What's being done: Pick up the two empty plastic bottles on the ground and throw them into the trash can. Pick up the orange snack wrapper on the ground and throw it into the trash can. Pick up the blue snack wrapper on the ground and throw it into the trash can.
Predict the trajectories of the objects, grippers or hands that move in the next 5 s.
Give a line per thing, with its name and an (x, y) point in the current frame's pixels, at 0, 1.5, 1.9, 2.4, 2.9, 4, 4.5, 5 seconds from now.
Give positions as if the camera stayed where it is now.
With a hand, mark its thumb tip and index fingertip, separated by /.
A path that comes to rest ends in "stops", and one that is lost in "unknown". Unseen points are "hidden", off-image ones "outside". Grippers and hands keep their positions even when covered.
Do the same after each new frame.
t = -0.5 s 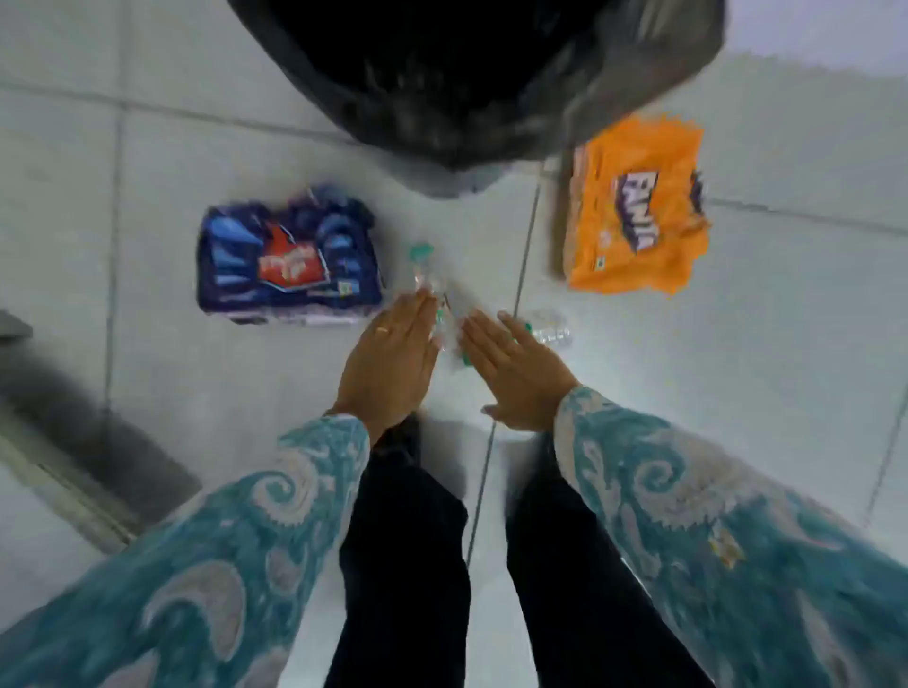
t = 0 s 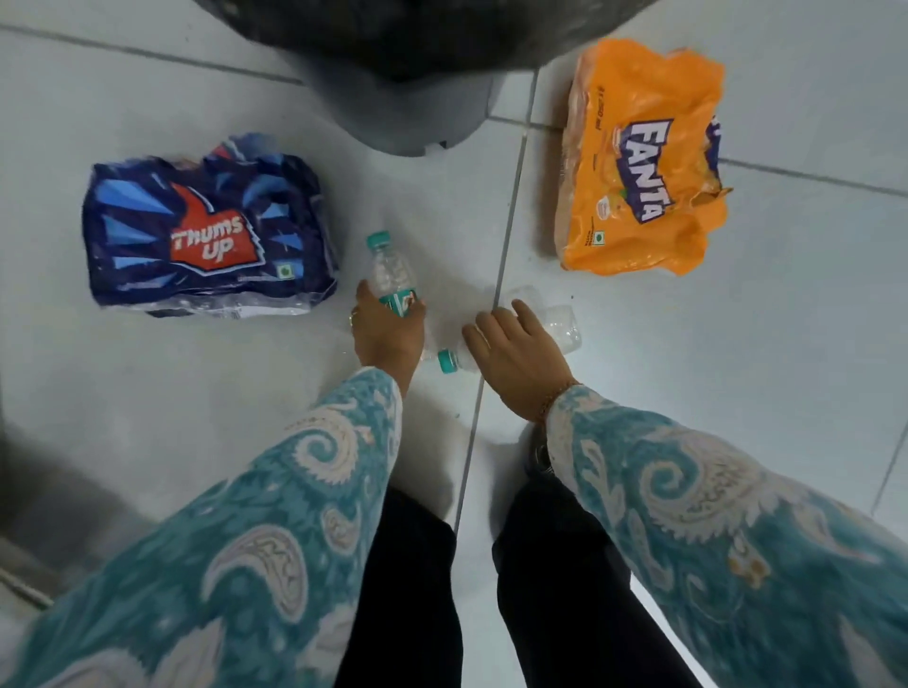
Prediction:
clear plastic bottle with teal cap: (397, 295) outside outside outside hidden hidden hidden hidden
clear plastic bottle with teal cap: (516, 340) outside outside outside hidden hidden hidden hidden
orange Fanta wrapper: (641, 160) (641, 160) (648, 175) (672, 198) outside outside stops
blue Thums Up wrapper: (210, 233) (210, 233) (210, 233) (210, 233) (210, 233) (208, 239) (138, 271) hidden
left hand: (418, 303)/(366, 284) (222, 229)/(193, 260) (492, 268)/(461, 244) (496, 303)/(458, 264) unknown
right hand: (491, 345)/(477, 327) (595, 193)/(661, 177) (577, 179)/(612, 148) (625, 211)/(686, 157) unknown

